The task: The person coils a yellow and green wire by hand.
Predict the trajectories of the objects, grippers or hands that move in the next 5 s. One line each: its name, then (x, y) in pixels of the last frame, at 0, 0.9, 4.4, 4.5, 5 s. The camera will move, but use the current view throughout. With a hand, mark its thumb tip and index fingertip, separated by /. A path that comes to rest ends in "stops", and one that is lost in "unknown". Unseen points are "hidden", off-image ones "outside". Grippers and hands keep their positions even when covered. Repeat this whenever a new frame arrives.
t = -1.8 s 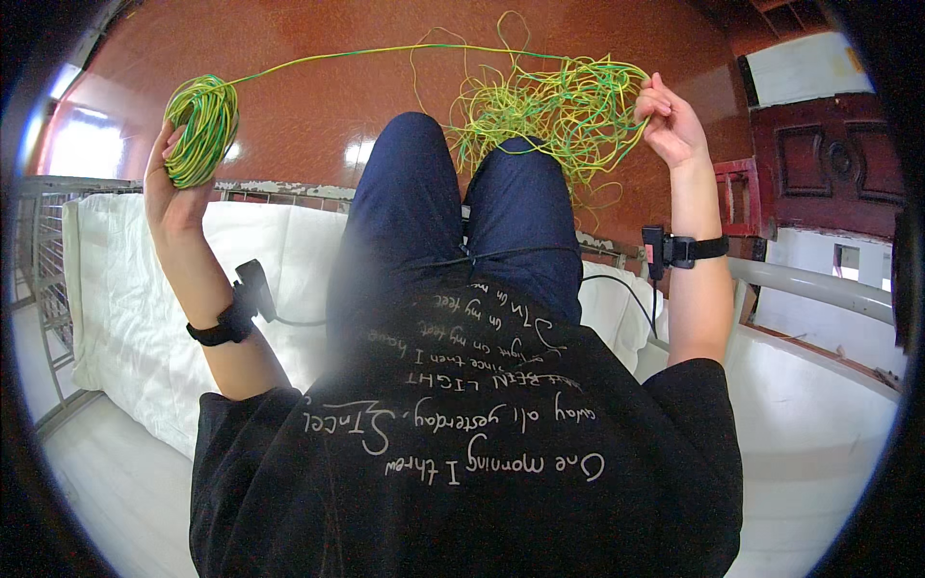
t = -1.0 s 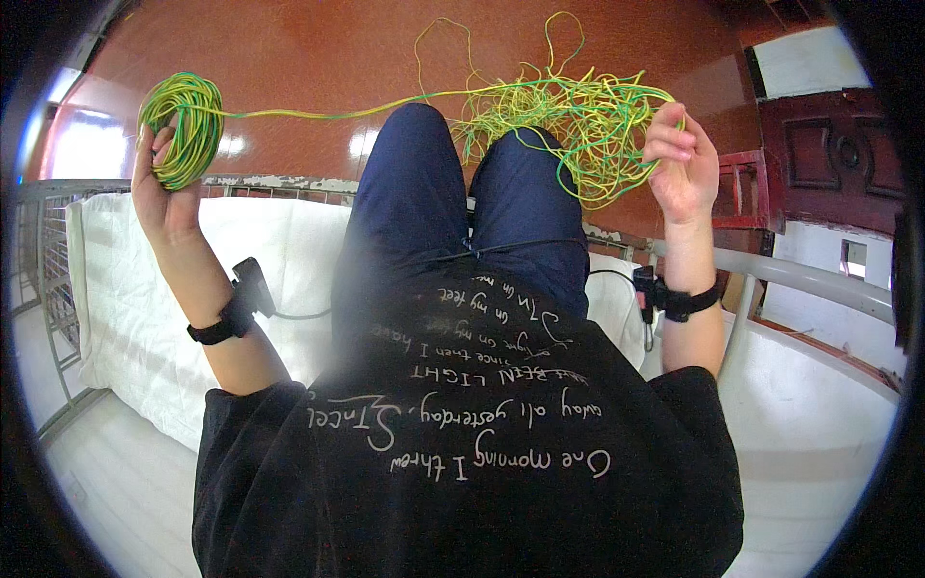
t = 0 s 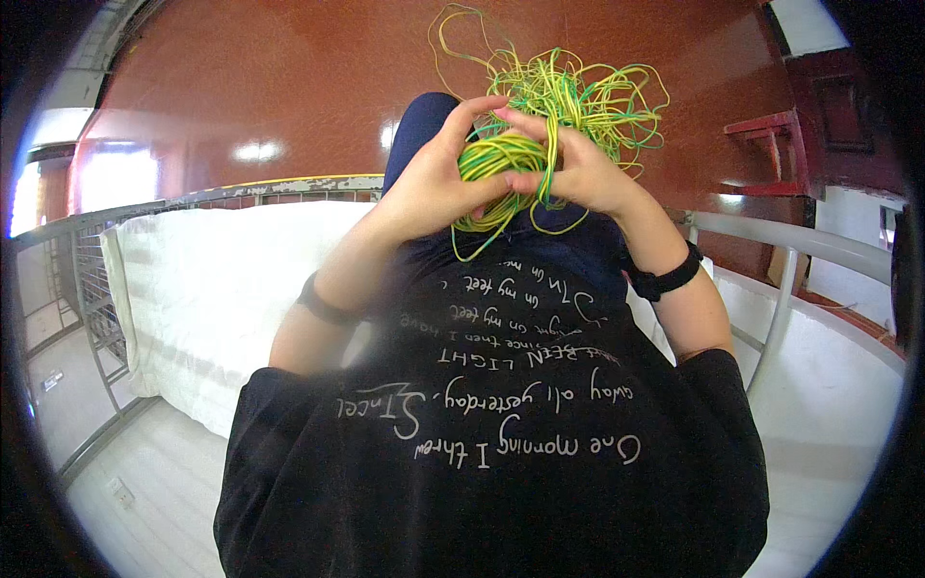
yellow and green wire: (502, 171) (523, 189) (882, 227) (877, 225) (864, 218)
left hand: (513, 184)/(502, 107) (513, 149)/(548, 140) (510, 24)/(511, 2) (498, 23)/(493, 4) (457, 38)/(470, 41)
right hand: (512, 187)/(500, 105) (528, 207)/(527, 178) unknown

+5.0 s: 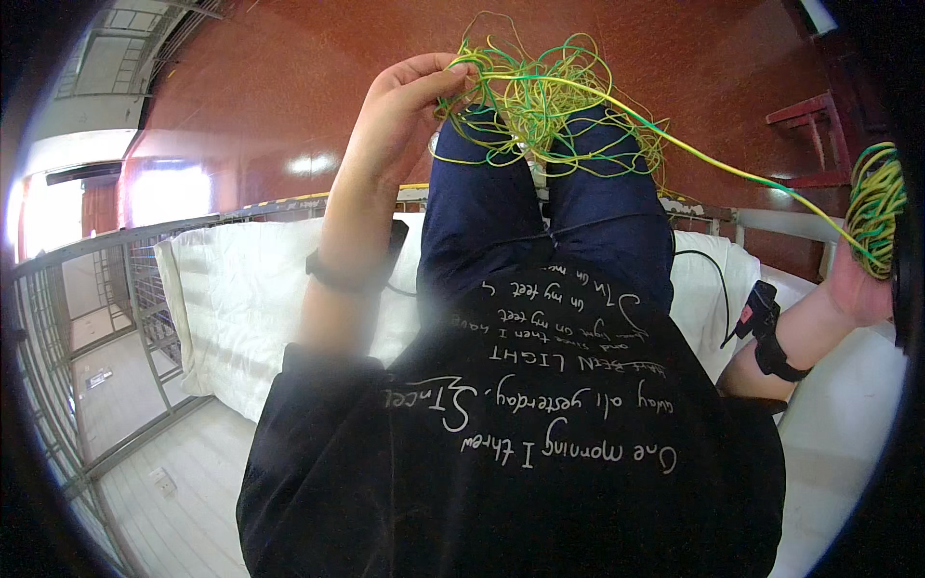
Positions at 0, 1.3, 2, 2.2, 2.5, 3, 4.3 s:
yellow and green wire: (874, 207) (650, 168) (639, 150) (617, 148) (593, 157) (612, 171) (596, 183)
left hand: (461, 65)/(475, 65) (541, 126)/(546, 120) (563, 148)/(565, 139) (558, 138)/(559, 134) (529, 119)/(530, 122) (526, 124)/(522, 135) (576, 186)/(587, 137)

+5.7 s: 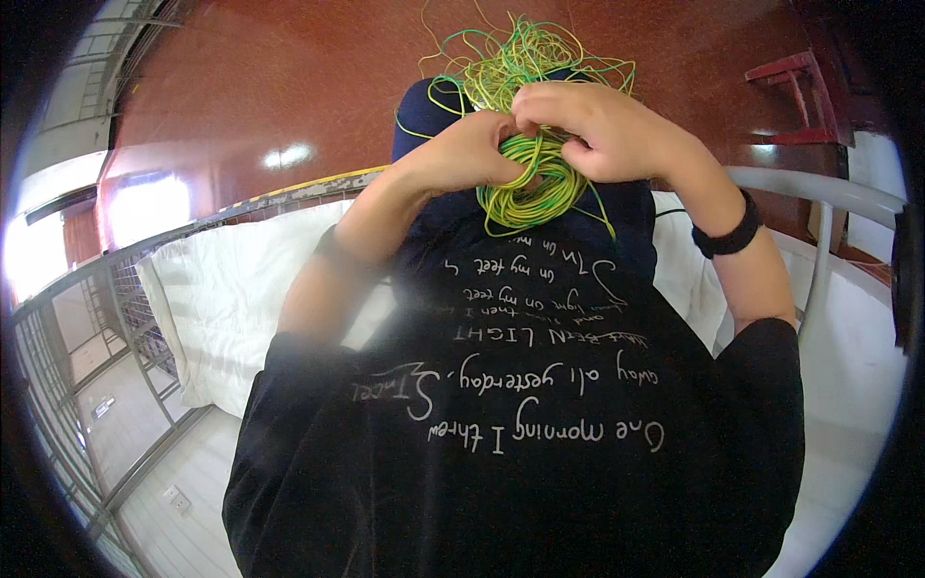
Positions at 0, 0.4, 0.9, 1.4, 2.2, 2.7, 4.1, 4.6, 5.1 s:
yellow and green wire: (532, 181) (526, 164) (505, 166) (512, 145) (515, 118) (453, 129) (474, 121) (577, 126) (695, 197)
left hand: (529, 188)/(540, 158) (524, 142)/(525, 118) (507, 140)/(491, 118) (518, 120)/(501, 87) (523, 116)/(487, 87) (452, 113)/(444, 70) (526, 167)/(502, 81) (583, 216)/(625, 147) (567, 132)/(577, 116)
right hand: (574, 138)/(540, 126) (571, 127)/(533, 106) (556, 129)/(534, 107) (532, 162)/(512, 135) (527, 172)/(534, 154) (598, 158)/(602, 142) (536, 90)/(487, 107) (586, 139)/(581, 112) (677, 260)/(678, 170)

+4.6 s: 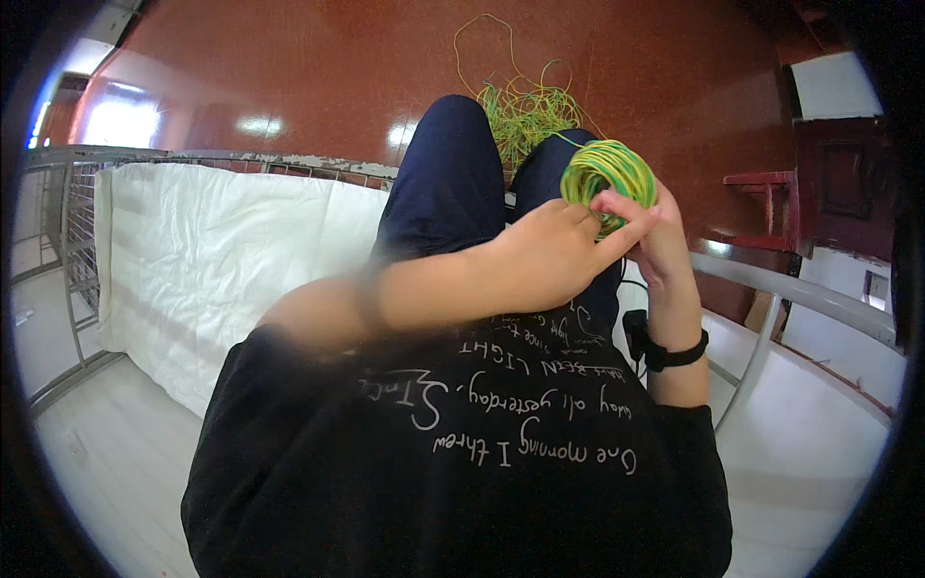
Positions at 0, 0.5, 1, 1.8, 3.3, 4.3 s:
yellow and green wire: (607, 181) (680, 263) (663, 256) (717, 238) (586, 210) (400, 66)
left hand: (588, 256)/(646, 208) (577, 185)/(588, 174) (563, 81)/(553, 98) (545, 166)/(548, 161) (583, 252)/(614, 138) (416, 87)/outside
right hand: (609, 194)/(608, 171) (670, 302)/(686, 235) (646, 286)/(669, 234) (709, 251)/(735, 224) (582, 205)/(606, 157) (489, 170)/(513, 185)

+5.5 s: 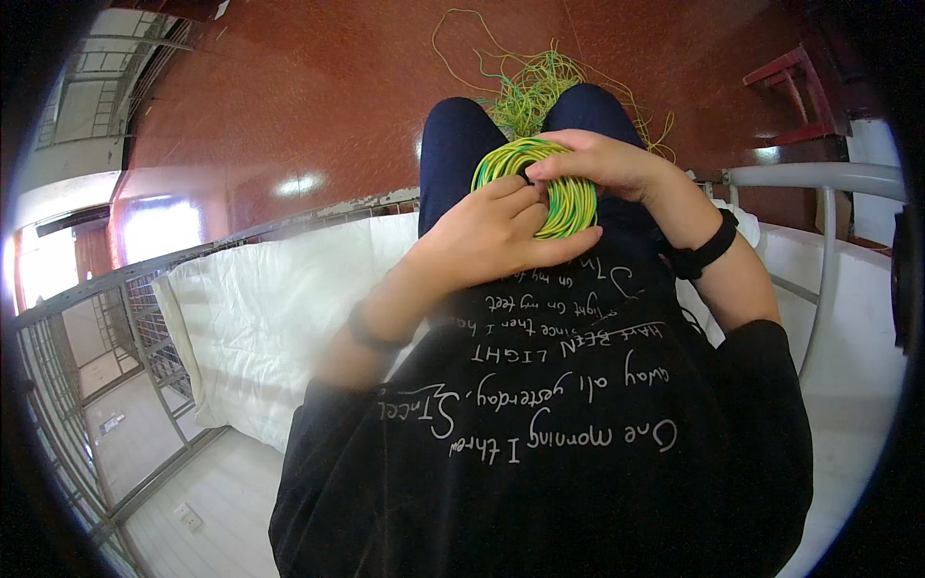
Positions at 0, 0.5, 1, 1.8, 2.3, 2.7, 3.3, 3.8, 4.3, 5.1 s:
yellow and green wire: (538, 185) (552, 158) (535, 196) (515, 172) (481, 166) (500, 161) (360, 129) (243, 191) (297, 170) (384, 190)
left hand: (531, 224)/(599, 235) (538, 210)/(536, 132) (514, 186)/(546, 110) (488, 146)/(527, 87) (449, 121)/(486, 95) (476, 113)/(501, 86) (319, 99)/(329, 107) (219, 166)/(227, 170) (229, 182)/(256, 123) (366, 238)/(375, 143)
right hand: (531, 171)/(515, 162) (548, 141)/(534, 118) (537, 188)/(509, 157) (562, 145)/(545, 133) (574, 54)/(564, 72) (565, 95)/(560, 95) (599, 263)/(616, 238) (676, 198)/(667, 200) (700, 88)/(695, 98) (752, 32)/(738, 36)

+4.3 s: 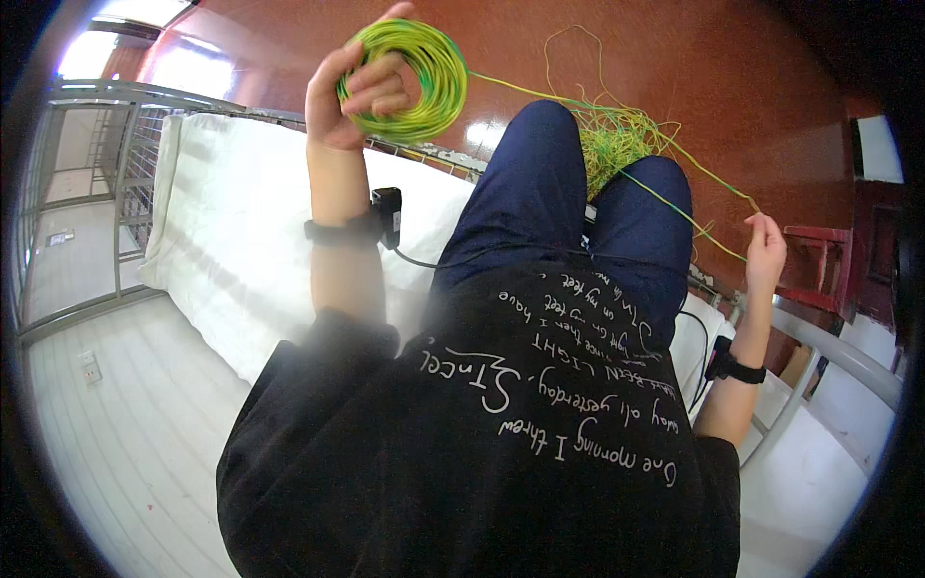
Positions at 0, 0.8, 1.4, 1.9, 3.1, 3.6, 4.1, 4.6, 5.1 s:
yellow and green wire: (405, 79) (467, 146) (422, 34) (397, 43) (632, 227) (616, 111) (571, 55) (610, 212) (560, 148)
left hand: (350, 46)/(411, 12) (467, 179)/(520, 102) outside (349, 10)/(338, 18) (641, 257)/(667, 209) (635, 57)/(683, 35) (595, 53)/(576, 21) (629, 194)/(636, 182) (633, 148)/(638, 70)
right hand: (759, 216)/(749, 221) (822, 199)/(809, 194) (744, 198)/(733, 201) (679, 265)/(675, 261) (793, 196)/(786, 182) (650, 164)/(629, 181) (588, 212)/(594, 214) (629, 195)/(648, 185) (607, 168)/(594, 163)

